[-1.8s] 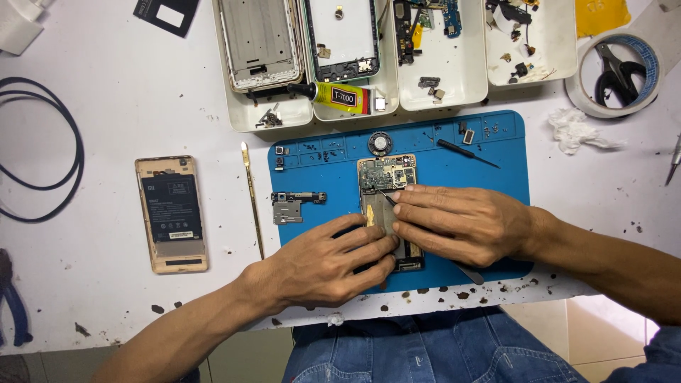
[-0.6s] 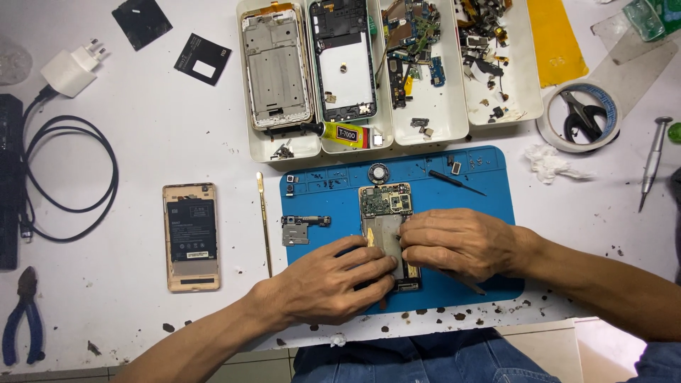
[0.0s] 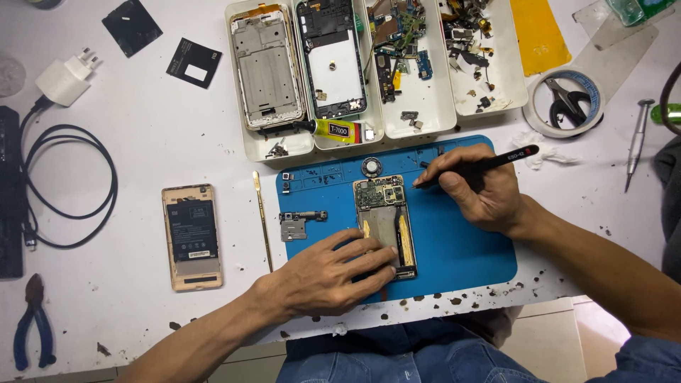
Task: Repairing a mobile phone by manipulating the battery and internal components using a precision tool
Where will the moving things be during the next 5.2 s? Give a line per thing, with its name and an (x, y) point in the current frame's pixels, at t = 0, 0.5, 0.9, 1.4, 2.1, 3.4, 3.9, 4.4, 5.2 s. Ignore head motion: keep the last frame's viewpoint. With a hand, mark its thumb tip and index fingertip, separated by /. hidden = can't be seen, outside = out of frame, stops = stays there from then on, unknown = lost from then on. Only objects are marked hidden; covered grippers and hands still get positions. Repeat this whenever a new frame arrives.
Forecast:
black ESD tweezers: (479, 167) (472, 164) (465, 162) stops
left hand: (383, 279)/(392, 270) (353, 272)/(381, 249) (345, 221)/(352, 205) (369, 224)/(369, 196) (366, 207)/(369, 193) (367, 208)/(370, 194) (370, 208)/(373, 190) (370, 207)/(374, 188) (355, 200)/(373, 188)
right hand: (443, 180)/(438, 167) (434, 175)/(430, 168) (429, 174)/(426, 167) (432, 166)/(428, 160) (429, 173)/(427, 168) (426, 172)/(424, 168) (426, 173)/(423, 169) (424, 174)/(422, 170) (430, 170)/(427, 163)

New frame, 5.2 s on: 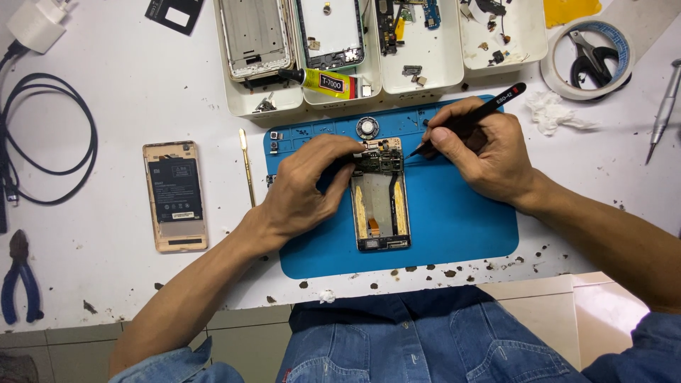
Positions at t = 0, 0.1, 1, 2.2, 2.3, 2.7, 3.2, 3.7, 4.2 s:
black ESD tweezers: (468, 120) (468, 120) (487, 115) (479, 118) (479, 118) (477, 118) (478, 121) (451, 146) (443, 147)
green phone motherboard: (378, 161) (379, 160) (380, 173) (386, 190) (387, 181) (382, 161) (381, 157) (387, 160) (386, 161)
left hand: (347, 161)/(366, 147) (348, 162)/(366, 148) (353, 177)/(374, 167) (365, 200)/(382, 201) (362, 189)/(382, 187) (357, 163)/(366, 144) (354, 156)/(360, 140) (359, 159)/(362, 146) (363, 164)/(367, 142)
right hand: (431, 130)/(428, 122) (430, 130)/(428, 123) (451, 127)/(444, 120) (444, 134)/(439, 125) (443, 134)/(439, 125) (444, 133)/(438, 124) (459, 135)/(444, 142) (424, 164)/(414, 148) (417, 164)/(411, 159)

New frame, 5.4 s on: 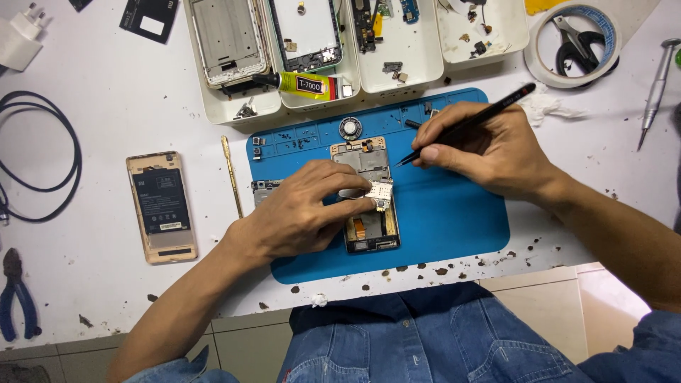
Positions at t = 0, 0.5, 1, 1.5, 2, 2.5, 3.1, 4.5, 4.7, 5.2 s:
black ESD tweezers: (467, 124) (464, 166) (468, 167) (466, 166) (466, 157) (468, 159) (466, 158) (458, 171) (452, 172) (448, 180)
left hand: (349, 210)/(373, 207) (354, 216)/(371, 208) (355, 211)/(369, 205) (356, 213)/(370, 202) (356, 216)/(368, 196) (357, 213)/(368, 194) (357, 214)/(369, 195) (361, 214)/(371, 193) (360, 215)/(373, 193) (361, 215)/(376, 197)
right hand: (421, 151)/(423, 140) (421, 179)/(418, 170) (427, 182)/(420, 175) (423, 182)/(418, 176) (441, 171)/(436, 161) (440, 178)/(442, 164) (439, 176)/(441, 163) (463, 188)/(440, 170) (456, 182)/(432, 170) (426, 190)/(421, 175)

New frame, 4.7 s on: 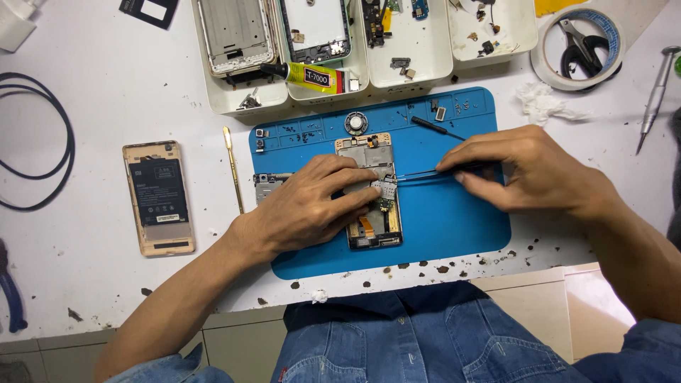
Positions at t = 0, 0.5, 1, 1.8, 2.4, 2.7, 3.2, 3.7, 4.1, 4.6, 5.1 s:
black ESD tweezers: (458, 170) (453, 179) (455, 170) (456, 167) (443, 150) (441, 149) (449, 178) (444, 161) (458, 167) (448, 179) (430, 206)
right hand: (461, 181)/(438, 168) (431, 189)/(427, 173) (438, 185)/(434, 167) (446, 173)/(429, 169) (424, 161)/(428, 153) (417, 168)/(428, 156) (435, 188)/(426, 174) (421, 173)/(416, 156) (420, 173)/(416, 161) (410, 189)/(402, 172) (408, 206)/(392, 187)

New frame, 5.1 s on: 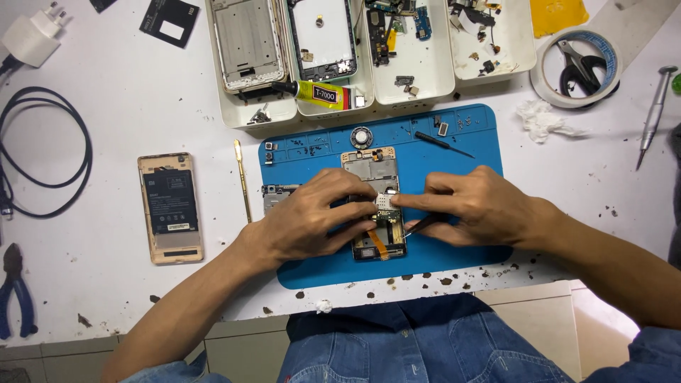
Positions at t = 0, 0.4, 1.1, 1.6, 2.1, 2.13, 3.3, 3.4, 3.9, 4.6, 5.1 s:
black ESD tweezers: (434, 219) (433, 217) (445, 188) (434, 209) (444, 187) (445, 190) (460, 203) (462, 203) (455, 210) (443, 225) (443, 225)
left hand: (370, 223)/(377, 212) (374, 222)/(376, 212) (368, 216)/(372, 210) (373, 210)/(374, 208) (371, 208)/(366, 201) (372, 209)/(368, 201) (367, 224)/(372, 195) (367, 224)/(371, 195) (368, 221)/(371, 194) (367, 222)/(374, 188) (369, 220)/(374, 188)
right hand: (412, 219)/(397, 200) (412, 218)/(403, 201) (424, 185)/(405, 177) (412, 209)/(394, 200) (448, 199)/(432, 177) (442, 202)/(425, 182) (417, 208)/(417, 198) (420, 208)/(419, 199) (417, 214)/(413, 205) (409, 218)/(400, 209) (417, 220)/(401, 208)

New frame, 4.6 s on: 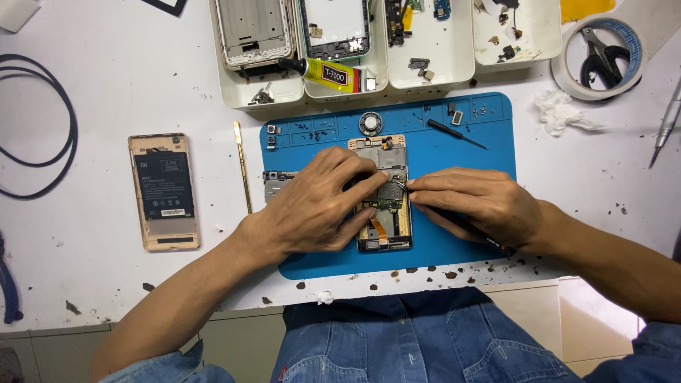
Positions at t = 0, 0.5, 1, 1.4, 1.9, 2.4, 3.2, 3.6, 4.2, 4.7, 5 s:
black ESD tweezers: (455, 218) (456, 218) (454, 221) (453, 222) (456, 222) (453, 218) (481, 187) (490, 182) (489, 178) (478, 185) (466, 193)
right hand: (419, 210)/(411, 199) (428, 212)/(412, 199) (423, 210)/(413, 199) (424, 209)/(412, 198) (425, 210)/(413, 198) (427, 206)/(414, 196) (431, 186)/(426, 172) (440, 178)/(447, 168) (441, 165)/(448, 155) (439, 164)/(441, 162) (435, 170)/(434, 170)

